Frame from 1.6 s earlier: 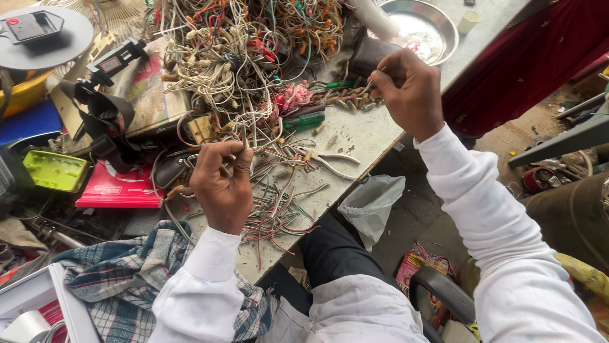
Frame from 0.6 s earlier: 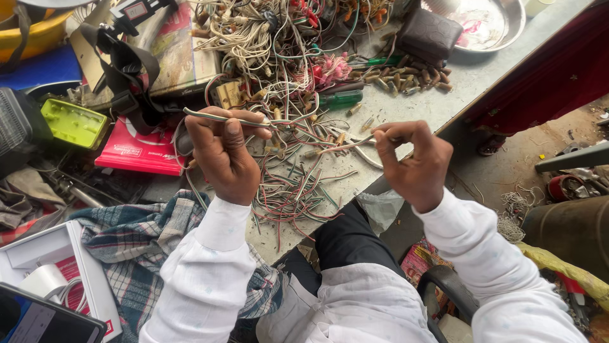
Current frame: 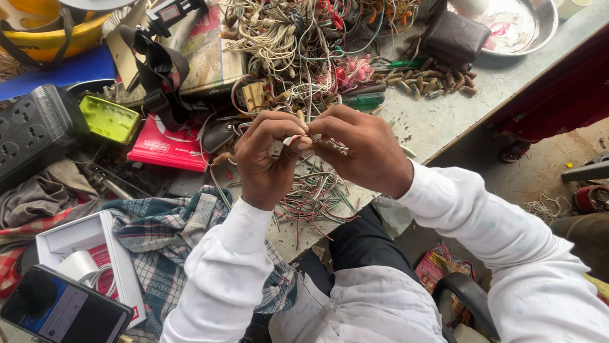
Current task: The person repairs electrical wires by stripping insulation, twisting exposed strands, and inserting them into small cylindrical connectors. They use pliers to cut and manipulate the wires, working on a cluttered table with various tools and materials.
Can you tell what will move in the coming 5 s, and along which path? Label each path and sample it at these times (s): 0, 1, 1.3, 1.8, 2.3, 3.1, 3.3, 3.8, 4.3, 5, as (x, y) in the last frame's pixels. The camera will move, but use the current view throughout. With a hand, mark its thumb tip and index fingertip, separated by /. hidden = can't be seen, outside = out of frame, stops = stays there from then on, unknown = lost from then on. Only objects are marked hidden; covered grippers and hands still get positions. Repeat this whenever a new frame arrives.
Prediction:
silver pliers: (409, 152) hidden hidden hidden hidden (363, 139) (369, 136) (397, 136) (359, 138) (322, 123)
long multi-strand wire: (301, 139) (295, 126) (293, 123) (298, 119) (297, 125) (295, 128) (296, 129) (292, 128) stops
small beige cylindrical connector: hidden (296, 118) (304, 109) (317, 95) (307, 112) (315, 114) (313, 111) (309, 102) (309, 98) (306, 103)
left hand: (311, 137)/(300, 128) (297, 126)/(294, 119) (306, 130)/(287, 115) (305, 134)/(305, 114) (307, 134)/(306, 122) (305, 134)/(299, 135) (304, 133)/(298, 135) (299, 130)/(297, 132) stops
right hand: (312, 149)/(306, 131) (295, 166)/(297, 110) (311, 131)/(299, 118) (308, 115)/(301, 105) (303, 120)/(304, 109) (374, 159)/(374, 134) (381, 152)/(382, 129) (408, 136)/(391, 138) (360, 160)/(355, 149) (339, 137)/(328, 107)

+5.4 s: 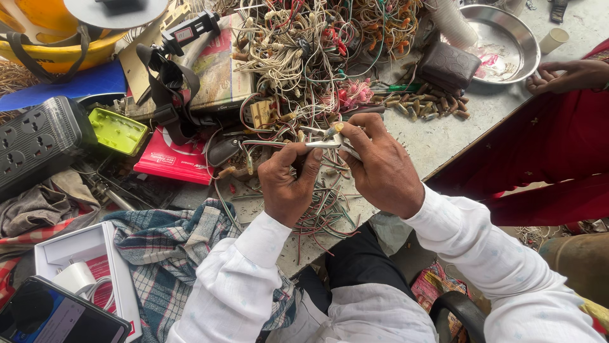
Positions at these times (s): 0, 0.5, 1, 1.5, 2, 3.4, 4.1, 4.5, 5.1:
silver pliers: (333, 143) (340, 148) (343, 146) (385, 116) (419, 117) (326, 86) (425, 50) (417, 84) (539, 63)
long multi-strand wire: (301, 144) (314, 145) (318, 148) (313, 149) (318, 151) (283, 134) (282, 129) (298, 132) (309, 126)
small beige cylindrical connector: hidden hidden hidden hidden hidden hidden (289, 161) (287, 147) (298, 133)
left hand: (321, 151)/(316, 151) (326, 154)/(323, 150) (333, 158)/(329, 154) (324, 151)/(318, 154) (320, 161)/(322, 153) (287, 140)/(289, 133) (282, 138)/(273, 138) (283, 135)/(288, 114) (306, 139)/(305, 129)
right hand: (340, 153)/(339, 127) (337, 157)/(343, 134) (339, 159)/(348, 162) (377, 133)/(382, 145) (417, 123)/(403, 125) (310, 136)/(324, 121) (406, 77)/(423, 72) (411, 98)/(422, 101) (534, 57)/(524, 59)

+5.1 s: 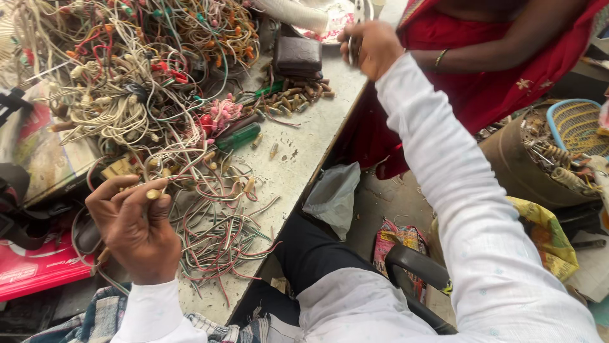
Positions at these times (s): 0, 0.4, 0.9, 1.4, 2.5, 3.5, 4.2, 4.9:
silver pliers: (358, 29) (225, 181) (211, 184) (239, 146) (190, 193) (208, 188) (264, 143) (268, 152)
long multi-strand wire: (164, 181) (177, 205) (187, 208) (178, 208) (163, 207) (181, 201) (168, 200) (195, 192)
small beige cylindrical connector: (153, 194) (195, 204) hidden hidden (184, 173) (200, 174) hidden hidden
left hand: (167, 194)/(160, 186) (184, 215)/(183, 205) (193, 214)/(187, 204) (180, 212)/(173, 203) (177, 210)/(171, 197) (193, 203)/(187, 197) (175, 201)/(173, 201) (199, 198)/(192, 204)
right hand: (351, 24)/(345, 29) (216, 224)/(225, 193) (189, 217)/(200, 198) (197, 192)/(221, 176) (209, 200)/(183, 180) (206, 203)/(216, 192) (262, 158)/(276, 146) (323, 129)/(337, 114)

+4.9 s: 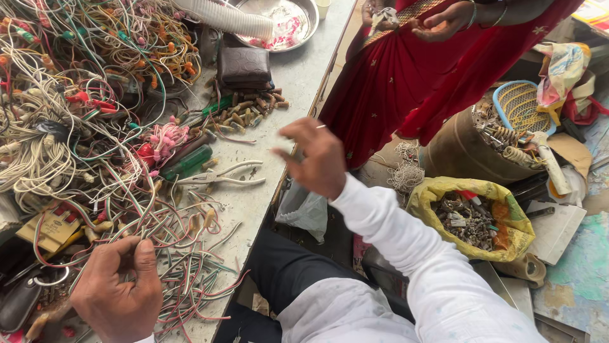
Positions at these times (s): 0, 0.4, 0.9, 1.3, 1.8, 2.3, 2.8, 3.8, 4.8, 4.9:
long multi-strand wire: (141, 234) (145, 234) (145, 233) (141, 235) (131, 234) (128, 233) (101, 259) (111, 294) (128, 249) (114, 250)
left hand: (146, 240)/(139, 247) (151, 238)/(142, 243) (150, 237)/(142, 242) (148, 238)/(140, 242) (136, 241)/(130, 242) (129, 247)/(123, 253) (87, 260)/(94, 260) (112, 291)/(105, 282) (119, 270)/(118, 253) (113, 263)/(107, 255)
right hand: (271, 150)/(283, 133) (393, 63)/(400, 31) (382, 80)/(389, 54) (378, 97)/(390, 73) (254, 236)/(252, 222) (222, 269)/(215, 259) (221, 273)/(216, 262) (122, 319)/(104, 278) (225, 117)/(224, 101) (211, 128)/(206, 111)

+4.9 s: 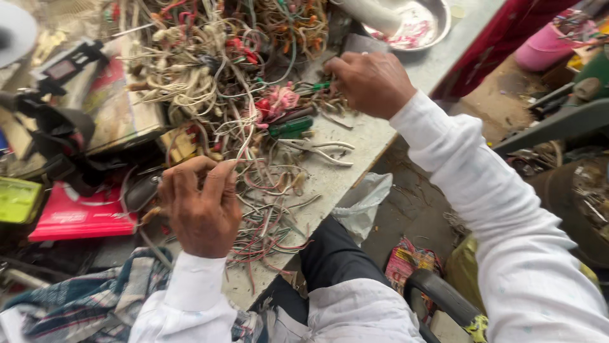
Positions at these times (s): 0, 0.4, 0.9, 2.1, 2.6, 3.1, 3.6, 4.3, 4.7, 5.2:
long multi-strand wire: (236, 160) (237, 167) (264, 157) (268, 196) (266, 197) (268, 181) (272, 196) (270, 188) (271, 183) (253, 181)
left hand: (232, 170)/(230, 162) (236, 174)/(236, 157) (254, 182)/(256, 172) (270, 201)/(266, 192) (267, 202)/(267, 189) (263, 190)/(261, 180) (261, 208)/(274, 201) (274, 205)/(268, 189) (264, 196)/(269, 186) (253, 186)/(251, 179)
right hand: (331, 84)/(331, 67) (250, 200)/(241, 169) (285, 181)/(286, 169) (270, 206)/(283, 193) (270, 207)/(274, 195) (274, 179)/(285, 165) (292, 222)/(295, 207) (274, 196)/(275, 180) (279, 179)/(280, 167) (295, 174)/(297, 142)

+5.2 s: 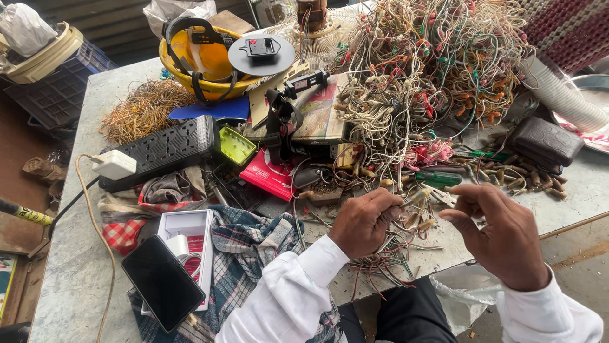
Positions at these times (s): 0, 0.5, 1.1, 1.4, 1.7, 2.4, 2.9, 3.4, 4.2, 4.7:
silver pliers: (443, 196) (443, 196) (443, 196) (522, 191) (581, 217) (590, 214) (461, 198) (465, 198) (476, 210) (504, 214)
long multi-strand wire: (402, 205) (401, 199) (398, 195) (396, 197) (386, 195) (393, 202) (385, 195) (400, 209) (418, 222) (432, 228)
small beige cylindrical connector: (422, 193) (416, 189) (411, 189) (409, 186) (396, 185) (395, 183) (395, 181) (415, 195) hidden hidden
left hand: (400, 208)/(400, 203) (401, 205)/(398, 199) (395, 200)/(395, 196) (397, 200)/(394, 199) (388, 202)/(384, 196) (388, 208)/(387, 199) (387, 202)/(387, 197) (403, 215)/(404, 207) (418, 228)/(418, 219) (425, 239)/(430, 222)
right hand: (440, 217)/(455, 192) (429, 249)/(434, 230) (448, 241)/(446, 234) (484, 232)/(483, 223) (476, 231)/(492, 210) (476, 227)/(461, 221) (430, 233)/(425, 214) (430, 232)/(434, 205) (428, 234)/(437, 226) (441, 239)/(443, 249)

